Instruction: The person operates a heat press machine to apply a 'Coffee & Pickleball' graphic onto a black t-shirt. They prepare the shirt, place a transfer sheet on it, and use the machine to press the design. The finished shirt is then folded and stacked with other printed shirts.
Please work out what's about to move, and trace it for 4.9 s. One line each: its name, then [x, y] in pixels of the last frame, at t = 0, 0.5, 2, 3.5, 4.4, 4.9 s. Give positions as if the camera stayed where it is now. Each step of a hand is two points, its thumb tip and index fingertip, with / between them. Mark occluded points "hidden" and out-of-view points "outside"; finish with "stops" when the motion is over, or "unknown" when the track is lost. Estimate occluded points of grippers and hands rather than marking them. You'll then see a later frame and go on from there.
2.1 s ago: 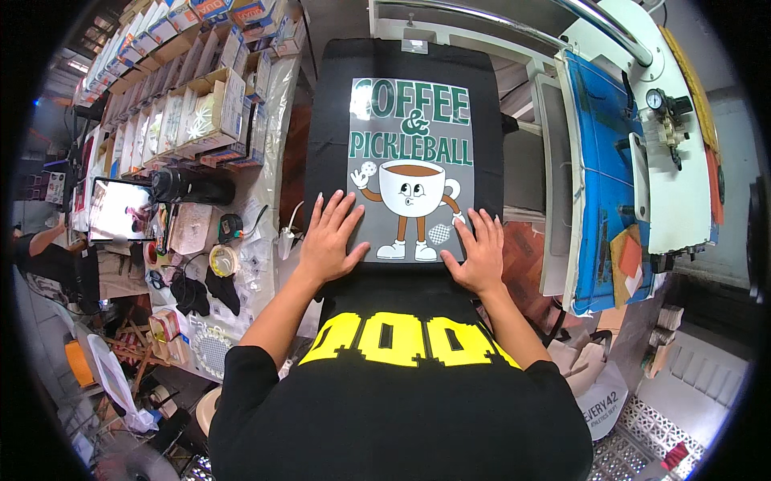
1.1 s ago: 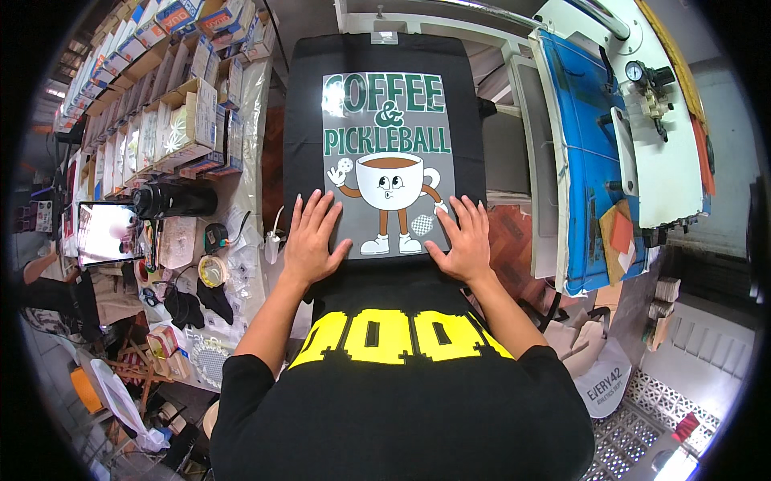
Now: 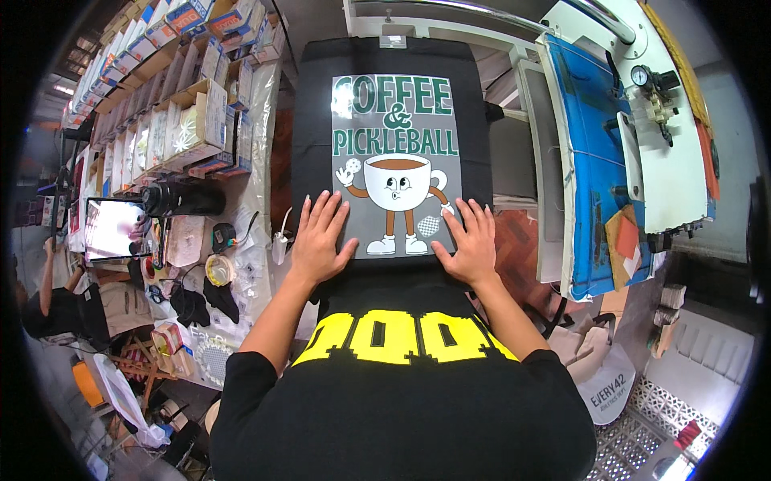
left hand: [352, 241]/[345, 205] [350, 241]/[345, 205] [351, 241]/[345, 207] [243, 112]/[252, 105] [273, 118]/[291, 124] [266, 150]/[264, 131]
right hand: [437, 244]/[448, 213] [437, 244]/[447, 214] [437, 239]/[449, 214] [521, 102]/[512, 98] [500, 120]/[487, 126] [513, 153]/[513, 145]

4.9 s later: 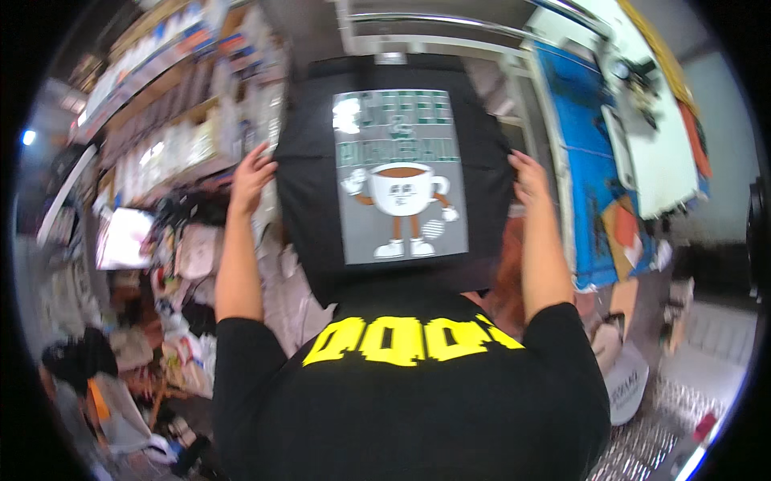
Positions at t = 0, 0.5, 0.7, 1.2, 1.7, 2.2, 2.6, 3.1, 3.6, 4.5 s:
blue and white heat press head: [605, 150] [605, 150] [605, 150] [605, 150] [605, 150] [607, 144] [588, 151] [476, 151] [380, 181] [366, 287]
left hand: [273, 164]/[271, 147] [289, 206]/[288, 195] [289, 227]/[283, 215] [353, 241]/[348, 221] [352, 240]/[348, 221] [353, 238]/[349, 219] [355, 237]/[350, 219] [339, 214]/[335, 208] [298, 315]/[297, 313] [395, 446]/[395, 446]
right hand: [510, 157]/[509, 150] [505, 198]/[500, 200] [497, 220]/[504, 213] [444, 245]/[454, 222] [470, 236]/[481, 212] [636, 201]/[650, 213] [608, 210]/[630, 217] [515, 227]/[598, 208] [389, 234]/[459, 195] [377, 451]/[364, 455]

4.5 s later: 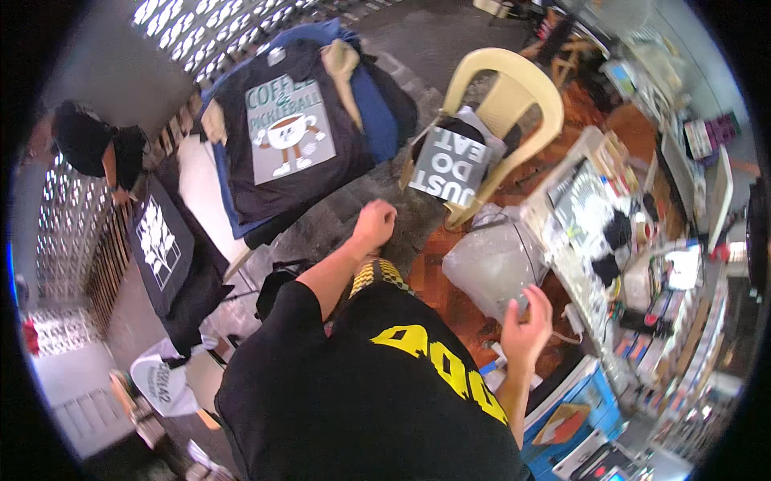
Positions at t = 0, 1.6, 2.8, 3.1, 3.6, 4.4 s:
black Coffee & Pickleball t-shirt: hidden [285, 132] [284, 137] [284, 137] [284, 137] [261, 108]
clear transfer carrier film: [289, 127] hidden [498, 283] [493, 281] hidden hidden
right hand: [517, 304]/[529, 291] [346, 163]/[347, 148] [471, 294]/[467, 287] [455, 280]/[449, 288] [444, 255]/[447, 259] [353, 54]/[351, 54]

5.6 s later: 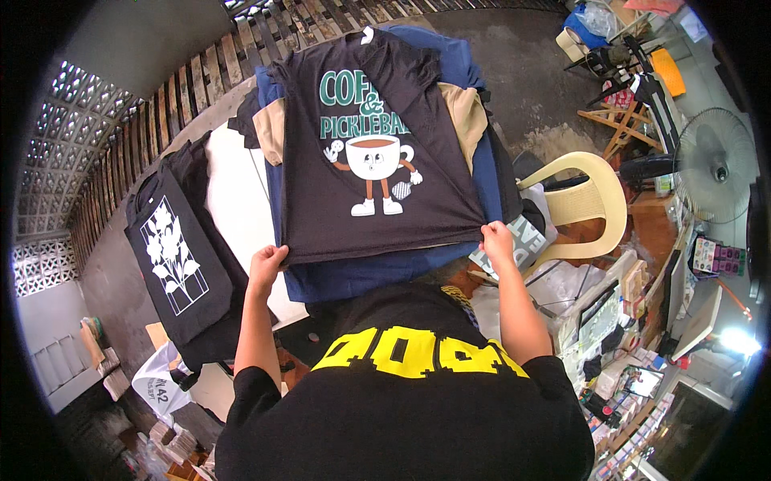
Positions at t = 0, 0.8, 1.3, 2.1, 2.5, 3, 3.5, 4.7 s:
blue and white heat press head: [559, 460] [559, 460] [559, 460] [559, 460] [559, 460] [559, 460] [559, 460] outside
black Coffee & Pickleball t-shirt: [371, 150] outside outside outside [376, 126] [379, 149] [410, 171] [410, 171]
right hand: [483, 226]/[484, 231] outside unknown

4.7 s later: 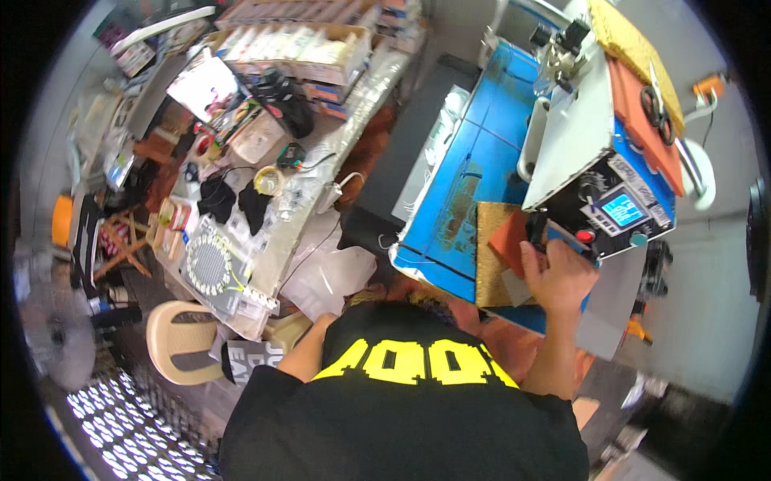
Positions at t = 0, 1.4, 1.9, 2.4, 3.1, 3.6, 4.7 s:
black Coffee & Pickleball t-shirt with transfer film: [407, 150] [480, 194] [301, 445] outside outside stops
blue and white heat press head: [530, 168] outside stops
transfer sheet with floral racket design: [212, 265] [212, 265] [212, 265] [212, 265] [212, 265] [212, 265] [193, 248]
left hand: [340, 320]/[340, 324] [281, 202]/[303, 194] [240, 422]/[244, 399] unknown
right hand: [526, 243]/[550, 261] [518, 302]/[507, 286] [601, 128]/[547, 84] [133, 472]/[135, 469] [274, 428]/[270, 416] [293, 345]/[296, 343] [266, 269]/[270, 263]

